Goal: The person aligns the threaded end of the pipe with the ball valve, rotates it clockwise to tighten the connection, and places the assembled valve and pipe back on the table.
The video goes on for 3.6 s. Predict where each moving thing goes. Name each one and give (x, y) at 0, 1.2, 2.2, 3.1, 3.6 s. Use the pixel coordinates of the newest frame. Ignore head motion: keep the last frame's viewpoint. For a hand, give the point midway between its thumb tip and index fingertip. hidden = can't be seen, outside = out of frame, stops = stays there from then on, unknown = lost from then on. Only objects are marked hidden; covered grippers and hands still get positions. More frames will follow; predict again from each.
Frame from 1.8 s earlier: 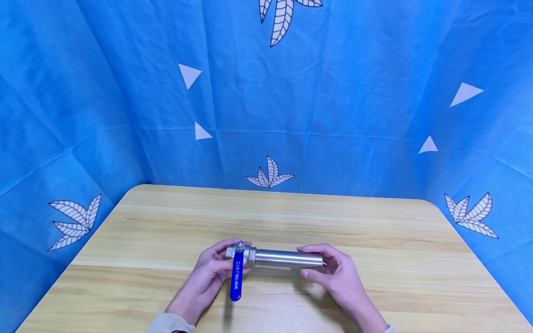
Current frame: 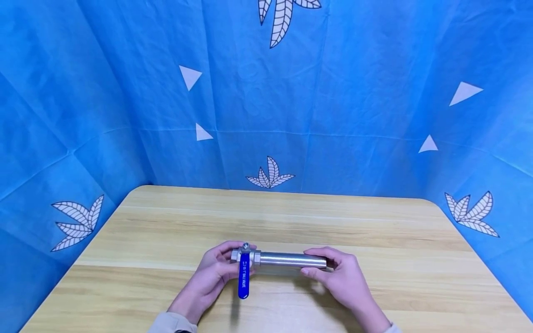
right hand: (299, 264) (306, 256) (310, 254) (307, 256) (306, 262)

